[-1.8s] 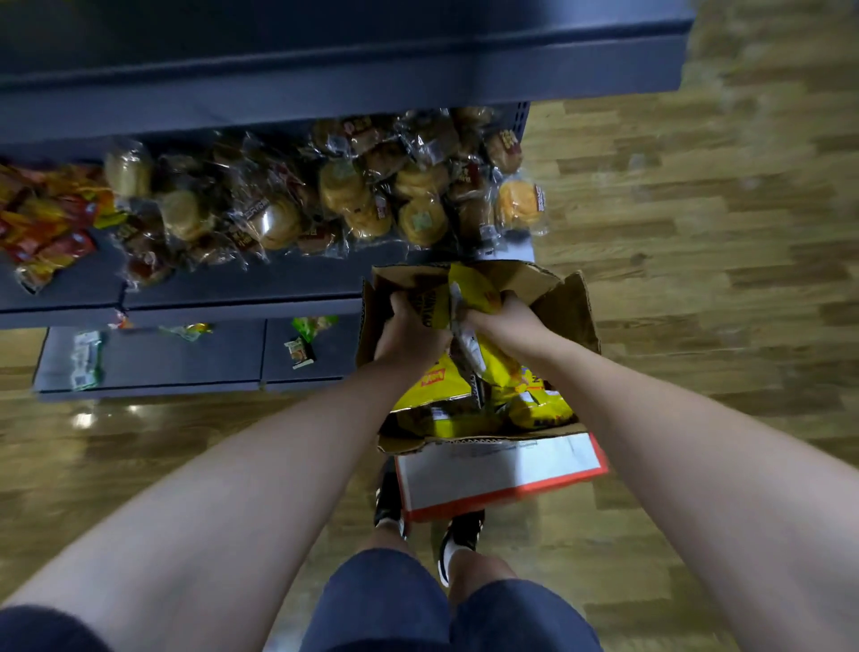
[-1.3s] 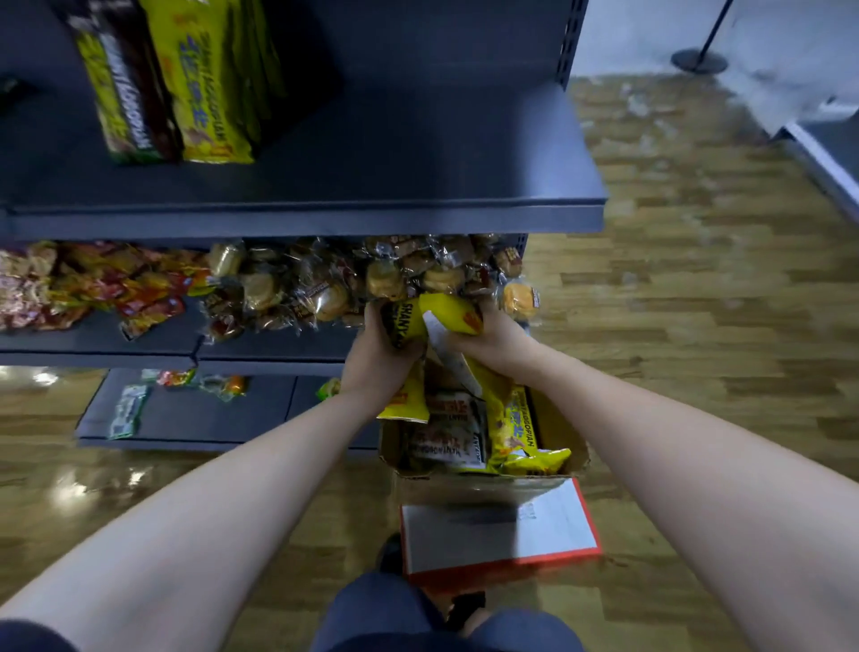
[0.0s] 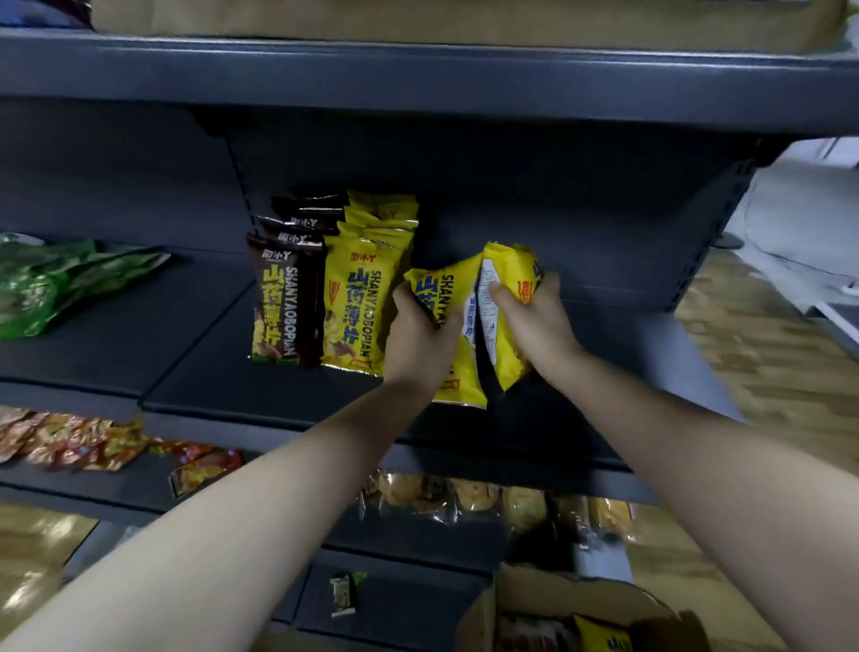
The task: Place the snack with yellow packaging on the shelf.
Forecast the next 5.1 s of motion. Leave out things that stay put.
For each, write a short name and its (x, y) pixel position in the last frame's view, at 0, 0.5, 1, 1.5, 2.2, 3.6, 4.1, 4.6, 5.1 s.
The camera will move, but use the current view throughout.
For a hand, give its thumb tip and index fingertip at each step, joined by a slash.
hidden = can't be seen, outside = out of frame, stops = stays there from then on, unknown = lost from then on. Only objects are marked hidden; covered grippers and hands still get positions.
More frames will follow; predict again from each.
yellow snack bag: (507, 309) (475, 251) (454, 248) (448, 246) (453, 213) stops
yellow snack bag: (450, 329) (444, 323) (447, 331) (452, 336) (448, 288) (453, 261) (460, 261) (457, 263) (453, 263)
left hand: (458, 303)/(421, 287) (447, 292)/(416, 295) (450, 305)/(422, 306) (462, 306)/(430, 301) (461, 282)/(423, 249) (470, 310)/(414, 258) (471, 302)/(426, 255) (480, 317)/(421, 258) (465, 302)/(418, 268)
right hand: (493, 280)/(522, 276) (456, 251)/(488, 243) (431, 231)/(473, 228) (422, 241)/(474, 237) (440, 240)/(460, 265) (427, 260)/(450, 257) (436, 257)/(470, 244) (428, 262)/(467, 250) (439, 291)/(439, 278)

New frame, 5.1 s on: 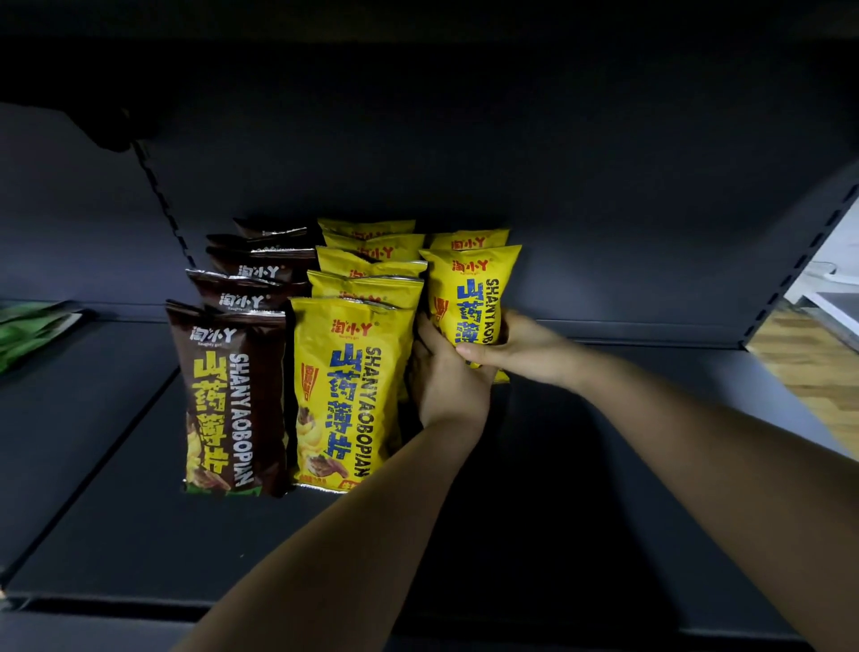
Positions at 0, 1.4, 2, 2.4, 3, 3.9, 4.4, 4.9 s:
yellow snack bag: (471, 309) (513, 369) (513, 369) hidden hidden hidden hidden hidden
left hand: (489, 358)/(422, 314) outside/(697, 630) outside outside outside outside outside outside
right hand: (456, 350)/(452, 328) (738, 599)/(705, 597) outside outside outside outside outside outside

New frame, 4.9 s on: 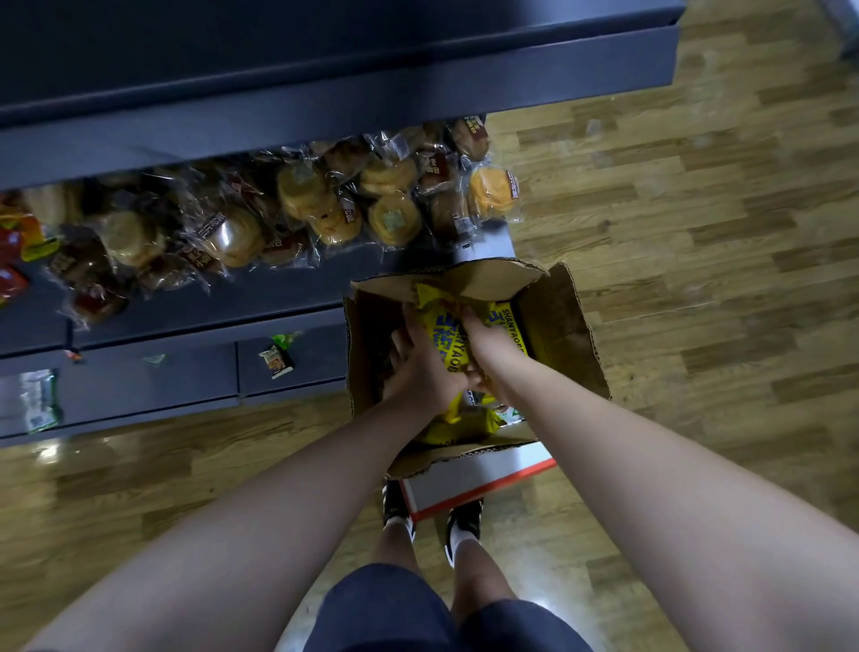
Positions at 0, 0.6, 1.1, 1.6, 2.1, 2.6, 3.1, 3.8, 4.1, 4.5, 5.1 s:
yellow snack bag: (447, 350) (430, 364) (436, 363) (428, 352) (422, 355) (427, 362) (444, 355) (420, 356) (417, 359) (419, 352) (418, 334)
yellow snack bag: (459, 428) (459, 428) (463, 426) (486, 352) (475, 360) (478, 353) (485, 346) (471, 345) (471, 340) (479, 345) (488, 344)
left hand: (480, 375)/(404, 303) (444, 379)/(396, 328) (445, 366)/(410, 322) (443, 350)/(400, 319) (439, 357)/(398, 339) (445, 358)/(400, 338) (461, 367)/(412, 324) (442, 365)/(395, 336) (453, 373)/(393, 337) (434, 371)/(389, 330) (439, 345)/(383, 300)
right hand: (463, 306)/(454, 338) (451, 418)/(451, 403) (448, 430)/(457, 415) (493, 364)/(513, 329) (480, 381)/(500, 348) (489, 353)/(481, 350) (453, 349)/(485, 344) (461, 351)/(481, 311) (463, 370)/(473, 314) (479, 364)/(492, 303) (457, 341)/(465, 309)

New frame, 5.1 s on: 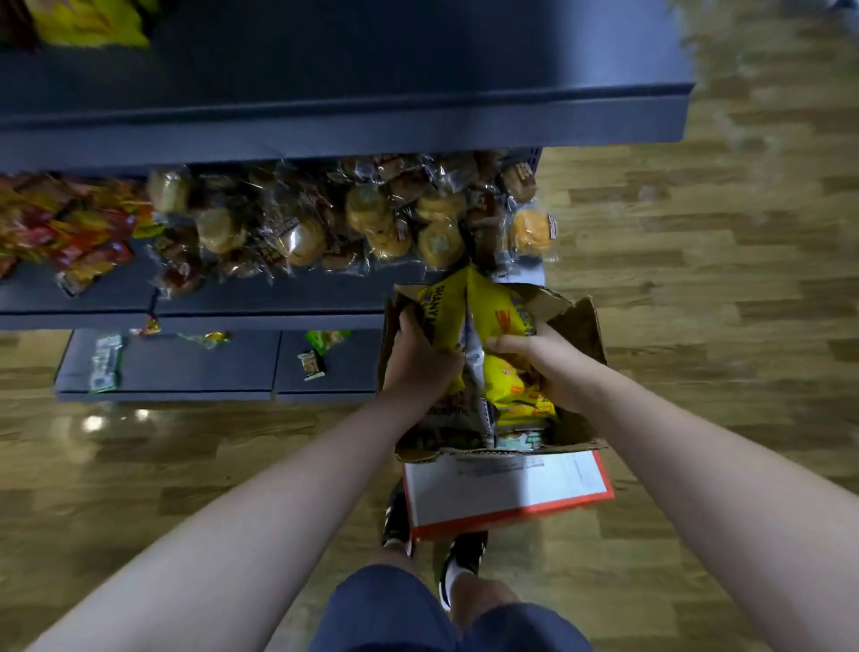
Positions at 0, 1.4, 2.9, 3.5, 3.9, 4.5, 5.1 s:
yellow snack bag: (444, 336) outside outside outside outside stops
yellow snack bag: (505, 350) outside outside outside outside outside outside
left hand: (461, 348)/(419, 303) outside outside outside outside outside outside
right hand: (478, 346)/(491, 324) outside outside outside outside outside outside

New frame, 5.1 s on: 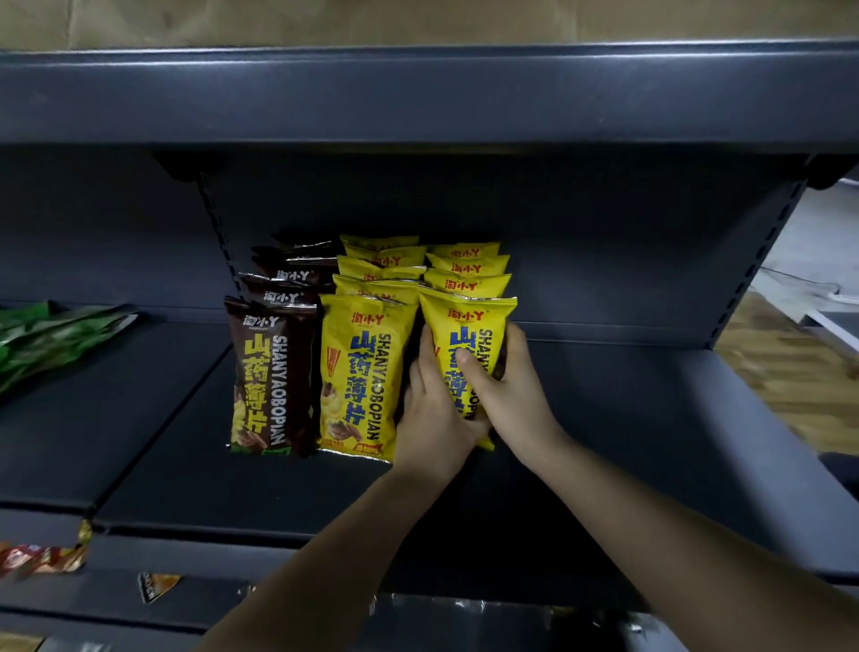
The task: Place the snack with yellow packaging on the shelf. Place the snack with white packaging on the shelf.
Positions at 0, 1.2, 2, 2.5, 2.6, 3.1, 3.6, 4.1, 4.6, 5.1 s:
yellow snack bag: (467, 360) (465, 353) (468, 322) stops
left hand: (495, 411)/(425, 325) (487, 421)/(418, 352) outside outside outside outside outside outside outside outside
right hand: (455, 352)/(475, 321) (451, 390)/(475, 365) outside outside outside outside outside outside outside outside

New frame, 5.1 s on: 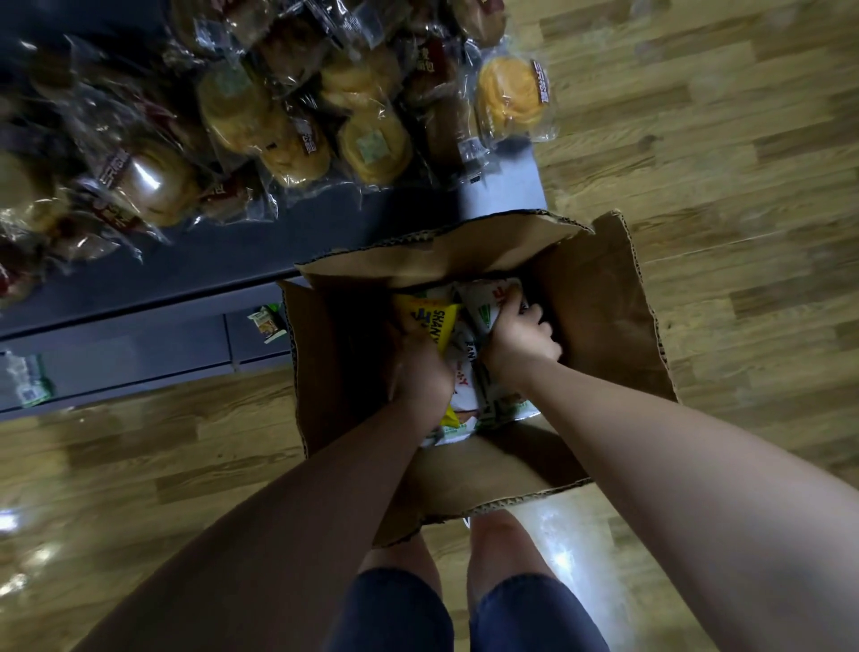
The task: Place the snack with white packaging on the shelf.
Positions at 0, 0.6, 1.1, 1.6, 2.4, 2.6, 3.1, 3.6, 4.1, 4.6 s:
yellow snack bag: (429, 352) (423, 350) (375, 359) hidden hidden hidden hidden hidden hidden hidden
white snack bag: (494, 336) (511, 326) (528, 343) hidden hidden hidden hidden hidden hidden hidden
left hand: (444, 358)/(388, 301) (431, 354)/(365, 295) (421, 330)/(317, 245) unknown
right hand: (479, 344)/(520, 286) (483, 319)/(522, 293) (461, 324)/(493, 262) unknown

